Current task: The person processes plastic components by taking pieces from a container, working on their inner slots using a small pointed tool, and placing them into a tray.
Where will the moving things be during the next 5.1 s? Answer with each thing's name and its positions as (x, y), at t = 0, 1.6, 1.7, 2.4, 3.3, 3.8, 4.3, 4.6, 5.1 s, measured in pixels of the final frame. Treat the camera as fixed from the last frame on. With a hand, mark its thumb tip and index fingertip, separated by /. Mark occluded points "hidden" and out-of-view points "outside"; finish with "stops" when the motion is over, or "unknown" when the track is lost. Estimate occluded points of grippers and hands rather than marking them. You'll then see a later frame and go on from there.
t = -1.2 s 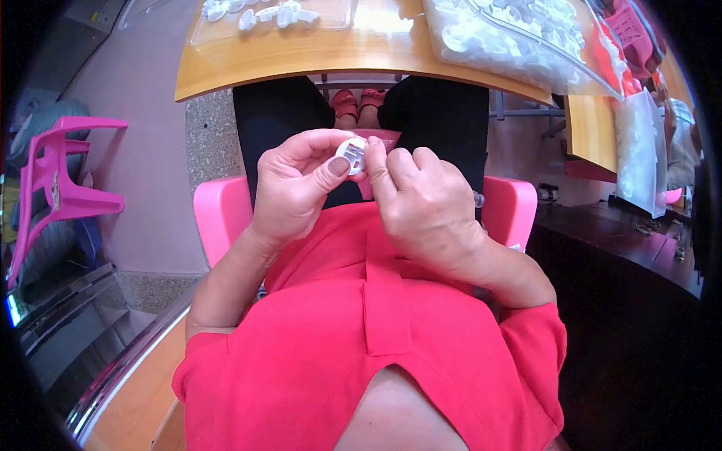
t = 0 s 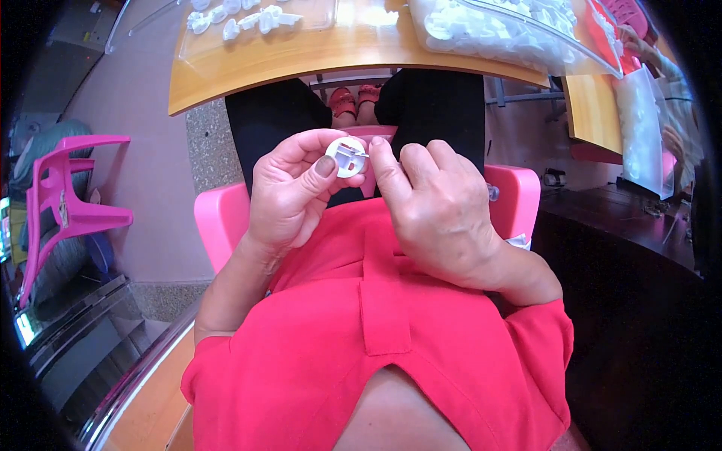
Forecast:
small pointed tool with clear handle: (363, 156) (364, 158) (364, 158) (489, 181) (362, 152) (360, 146) (355, 155) (470, 202) (359, 149)
right hand: (393, 186)/(387, 144) (394, 187)/(390, 162) (393, 187)/(389, 160) (395, 181)/(385, 141) (392, 188)/(380, 160) (385, 182)/(371, 147) (375, 189)/(369, 146) (381, 177)/(377, 147) (393, 174)/(372, 131)

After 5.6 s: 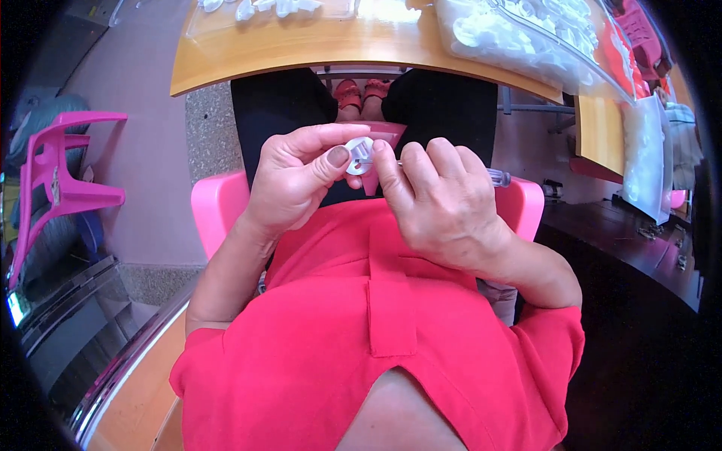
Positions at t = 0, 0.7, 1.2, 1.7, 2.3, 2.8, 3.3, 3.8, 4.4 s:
small pointed tool with clear handle: (368, 161) (485, 182) (366, 160) (484, 175) (397, 156) (403, 146) (405, 148) (419, 91) (402, 103)
round white slotted plastic component: hidden hidden hidden hidden hidden hidden hidden (391, 114) (369, 117)
left hand: (339, 153)/(364, 131) (357, 161)/(372, 147) (330, 137)/(357, 126) (338, 143)/(362, 131) outside outside outside (391, 129)/(400, 98) (369, 140)/(369, 90)
right hand: (400, 188)/(394, 144) (405, 195)/(397, 162) (405, 184)/(390, 144) (393, 180)/(385, 147) (420, 179)/(414, 155) (425, 168)/(419, 156) (427, 168)/(416, 152) (425, 118)/(408, 96) (418, 127)/(401, 95)

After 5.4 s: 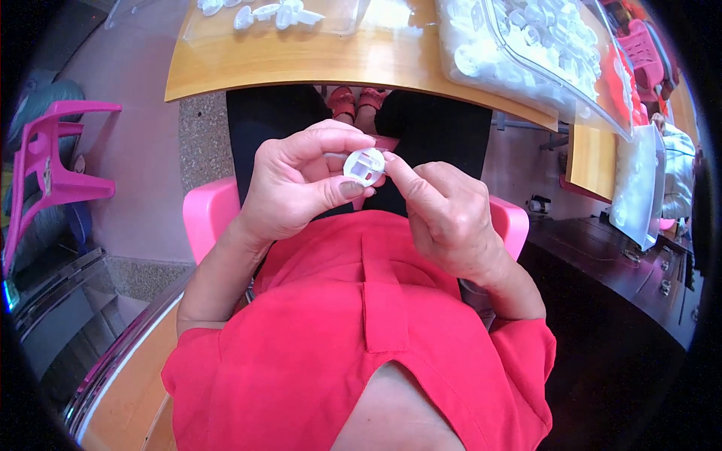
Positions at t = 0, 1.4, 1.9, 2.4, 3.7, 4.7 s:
round white slotted plastic component: (363, 167) (367, 165) (363, 173) (356, 148) (357, 147) (356, 141)
left hand: (361, 190)/(373, 143) (365, 180)/(375, 143) (362, 192)/(375, 158) (353, 172)/(357, 121) (360, 169)/(356, 124) (353, 159)/(363, 116)

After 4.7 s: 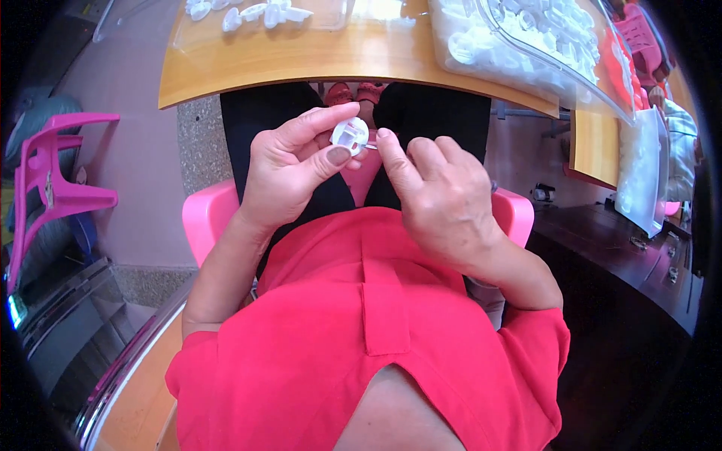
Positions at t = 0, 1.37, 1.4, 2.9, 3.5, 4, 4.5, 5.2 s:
small pointed tool with clear handle: (371, 145) (483, 187) (483, 187) (477, 212) (372, 156) (378, 156) (498, 199) (515, 168)
round white slotted plastic component: (350, 136) (359, 171) (359, 172) (356, 153) (357, 154) (363, 150) (367, 161) (315, 92)
left hand: (347, 155)/(356, 110) (354, 163)/(370, 151) (354, 163)/(370, 151) (343, 166)/(355, 131) (340, 164)/(357, 130) (343, 153)/(363, 121) (358, 165)/(376, 135) (304, 109)/(311, 68)
right hand: (406, 177)/(386, 131) (398, 200)/(408, 187) (399, 200)/(410, 187) (391, 181)/(398, 169) (386, 182)/(395, 169) (409, 189)/(402, 143) (406, 195)/(403, 159) (425, 165)/(419, 115)

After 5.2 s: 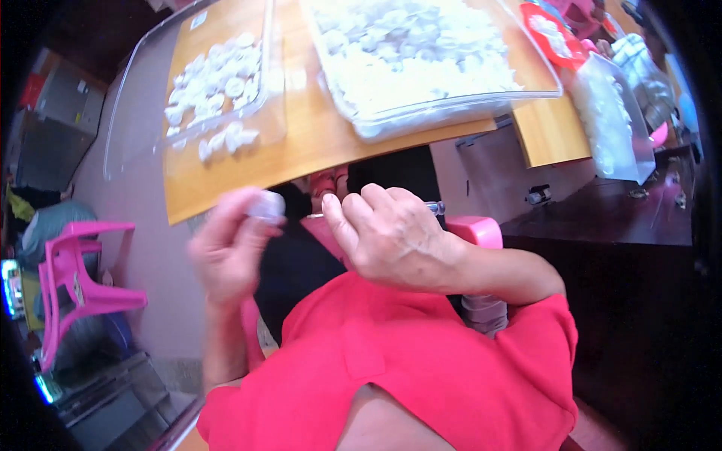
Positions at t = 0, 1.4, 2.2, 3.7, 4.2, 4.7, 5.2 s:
small pointed tool with clear handle: (433, 207) (373, 183) (315, 220) (328, 234) (316, 229) stops
round white slotted plastic component: hidden (323, 205) (314, 241) (310, 243) (301, 241) (303, 235) (303, 235)
left hand: (263, 220)/(258, 193) (333, 227)/(324, 193) (317, 257)/(306, 219) (324, 262)/(303, 229) (315, 254)/(293, 228) (298, 249)/(292, 220) (294, 245)/(295, 224)
right hand: (358, 233)/(340, 199) (387, 211)/(367, 195) (336, 235)/(318, 219) (358, 259)/(331, 236) (347, 260)/(320, 228) (345, 254)/(320, 223) (347, 253)/(322, 222)

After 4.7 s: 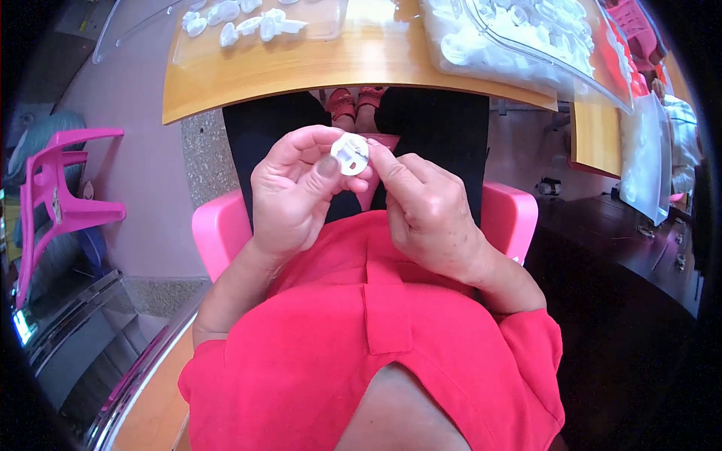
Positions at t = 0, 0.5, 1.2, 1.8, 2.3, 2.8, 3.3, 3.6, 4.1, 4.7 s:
small pointed tool with clear handle: (364, 154) (363, 155) (367, 152) (364, 155) (362, 155) (366, 170) (489, 180) (373, 163) (370, 157) (366, 159)
round white slotted plastic component: (350, 154) (349, 155) (349, 154) (348, 158) (346, 159) (354, 175) (352, 167) (355, 167) (354, 155) (350, 156)
left hand: (341, 171)/(338, 132) (334, 164)/(341, 138) (335, 161)/(346, 126) (338, 165)/(346, 129) (338, 167)/(346, 131) (347, 185)/(361, 154) (339, 177)/(350, 142) (339, 178)/(352, 140) (349, 175)/(352, 126) (351, 172)/(352, 127)
right hand: (392, 190)/(374, 144) (393, 190)/(374, 143) (396, 185)/(382, 142) (391, 189)/(382, 145) (385, 189)/(380, 144) (398, 193)/(396, 175) (387, 185)/(389, 154) (403, 183)/(397, 150) (406, 186)/(385, 152) (390, 189)/(374, 159)

